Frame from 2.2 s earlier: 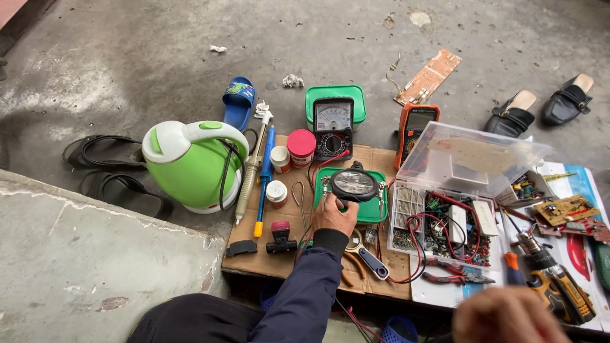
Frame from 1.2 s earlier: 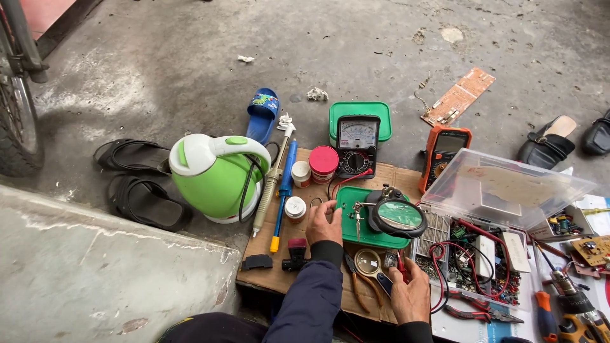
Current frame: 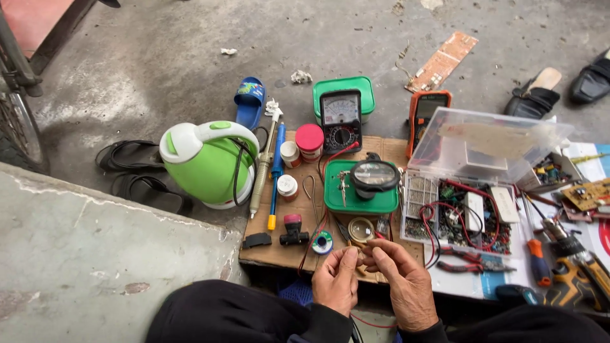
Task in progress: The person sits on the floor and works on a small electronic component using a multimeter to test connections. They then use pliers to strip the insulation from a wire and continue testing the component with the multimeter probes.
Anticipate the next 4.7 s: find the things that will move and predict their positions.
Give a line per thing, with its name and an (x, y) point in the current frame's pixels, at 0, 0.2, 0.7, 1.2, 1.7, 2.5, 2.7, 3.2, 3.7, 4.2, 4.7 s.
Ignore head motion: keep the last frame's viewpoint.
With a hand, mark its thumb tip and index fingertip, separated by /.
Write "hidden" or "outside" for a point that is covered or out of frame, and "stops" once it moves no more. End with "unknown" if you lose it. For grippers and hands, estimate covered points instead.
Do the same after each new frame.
orange-handled needle-nose pliers: (345, 235) (345, 235) (345, 235) (345, 235) (345, 235) (345, 235) (344, 249) (335, 273) (359, 289) (354, 293) (352, 294)
small electronic component with wire leads: (360, 249) (361, 259) (362, 264) (365, 264) (368, 264) (303, 244) (307, 252) (318, 251) (346, 255) stops
left hand: (352, 249)/(358, 255) (354, 258)/(358, 263) (357, 260)/(356, 269) (355, 261)/(361, 272) (363, 267)/(367, 266) (292, 248)/(296, 248) (300, 256)/(308, 258) (314, 254)/(315, 258) (344, 256)/(341, 262) stops
right hand: (378, 252)/(370, 244) (374, 269)/(366, 259) (365, 273)/(363, 268) (376, 268)/(370, 265) (377, 270)/(369, 268) (367, 252)/(367, 249) (350, 264)/(363, 248) (349, 267)/(343, 272) (361, 293)/(353, 299) (354, 300)/(355, 280) (355, 299)/(360, 272)

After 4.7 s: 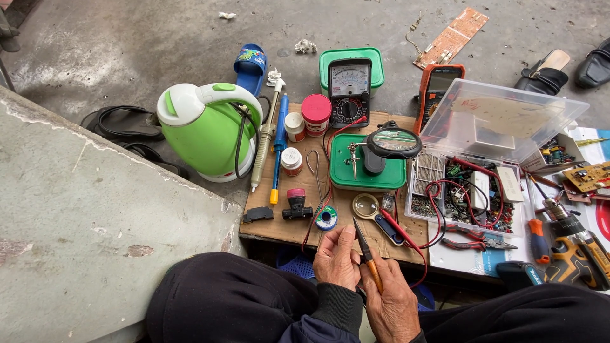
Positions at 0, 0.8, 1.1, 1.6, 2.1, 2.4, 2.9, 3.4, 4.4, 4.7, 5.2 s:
orange-handled needle-nose pliers: (370, 261) (375, 264) (390, 271) (430, 302) (434, 316) (429, 310) (424, 306) stops
small electronic component with wire leads: (353, 224) (361, 227) (367, 228) (391, 250) (396, 261) (394, 257) stops
left hand: (349, 227)/(348, 231) (357, 231)/(355, 234) (357, 230)/(358, 232) (382, 247)/(379, 248) (391, 258)/(387, 262) (388, 253)/(389, 260) (386, 251)/(388, 259) stops
right hand: (364, 271)/(369, 244) (371, 272)/(369, 263) (384, 282)/(375, 270) (425, 314)/(404, 311) (432, 329)/(413, 336) (427, 323)/(409, 327) (420, 318)/(402, 321) (420, 319)/(402, 321) (418, 316)/(400, 319) (417, 316)/(403, 323) (421, 316)/(408, 328)

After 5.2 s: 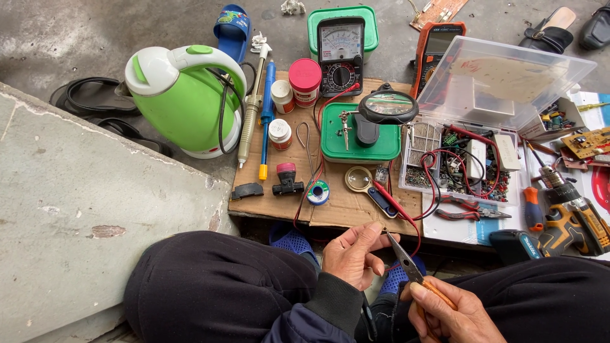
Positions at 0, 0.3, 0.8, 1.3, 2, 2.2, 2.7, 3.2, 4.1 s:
right hand: (414, 288)/(401, 300) (412, 290)/(405, 306) (409, 289)/(400, 304) (401, 289)/(392, 303) (413, 288)/(404, 305) (413, 288)/(404, 304) (410, 290)/(404, 307) (413, 293)/(394, 288) (413, 297)/(393, 298)

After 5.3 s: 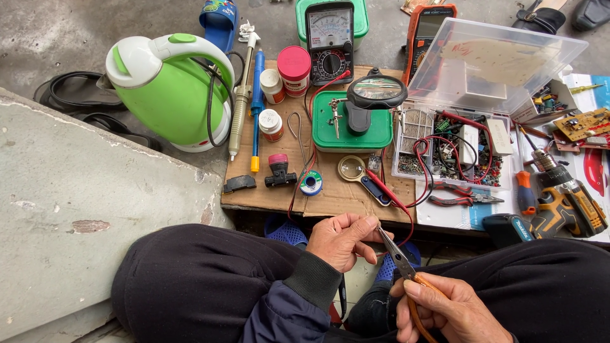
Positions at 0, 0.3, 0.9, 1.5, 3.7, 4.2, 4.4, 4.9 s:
orange-handled needle-nose pliers: (411, 275) (410, 274) (410, 271) (408, 272) hidden hidden hidden (352, 203)
small electronic component with wire leads: (377, 225) (378, 224) (377, 223) (375, 221) hidden (371, 187) (369, 184) (363, 175)
right hand: (407, 286)/(391, 296) (406, 285)/(390, 296) (404, 278)/(397, 300) (403, 283)/(381, 283) unknown

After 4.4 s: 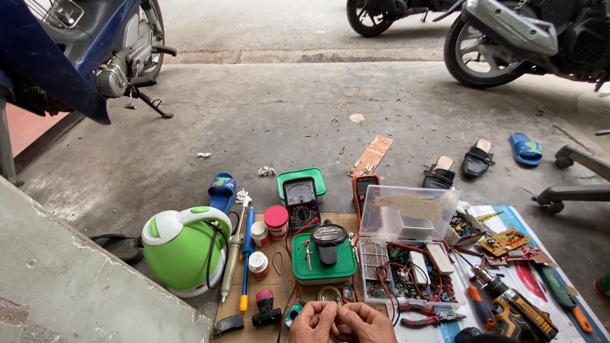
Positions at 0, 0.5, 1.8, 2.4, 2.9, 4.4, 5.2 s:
black multimeter probe: hidden hidden (343, 310) (347, 317) (348, 317) outside (347, 318)
small electronic component with wire leads: (338, 305) (334, 298) (360, 259) (360, 263) (360, 262) (306, 284) (334, 290)
left hand: (334, 303)/(336, 310) (331, 295)/(333, 303) (357, 247)/(358, 255) (357, 251)/(361, 258) (358, 250)/(360, 259) (303, 290)/(312, 299) (334, 296)/(335, 292)
right hand: (340, 309)/(339, 312) (337, 302)/(336, 306) (368, 259)/(367, 262) (368, 265)/(367, 268) (364, 266)/(364, 268) outside (365, 320)/(370, 323)

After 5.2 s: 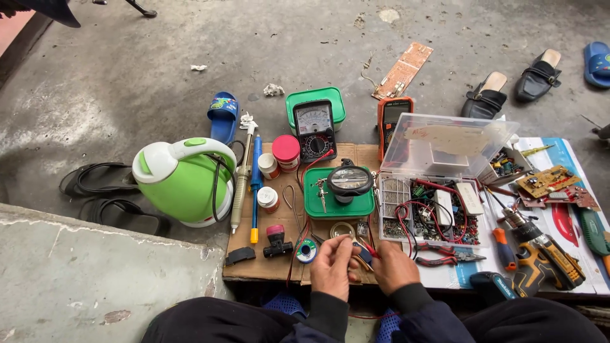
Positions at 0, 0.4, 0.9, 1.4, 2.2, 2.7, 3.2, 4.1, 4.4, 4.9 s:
red multimeter probe: (372, 252) (427, 212) (413, 236) (410, 235) (405, 237) stops
black multimeter probe: (362, 259) (375, 248) (384, 249) (387, 248) (383, 248) stops
small electronic component with wire leads: (349, 235) (374, 217) (384, 215) (385, 215) stops
left hand: (348, 242)/(349, 236) (373, 220)/(374, 219) (380, 218)/(381, 212) stops
right hand: (377, 258)/(382, 260) (422, 215)/(409, 198) (404, 210)/(394, 203) (400, 215)/(394, 207) (394, 218)/(386, 211) stops

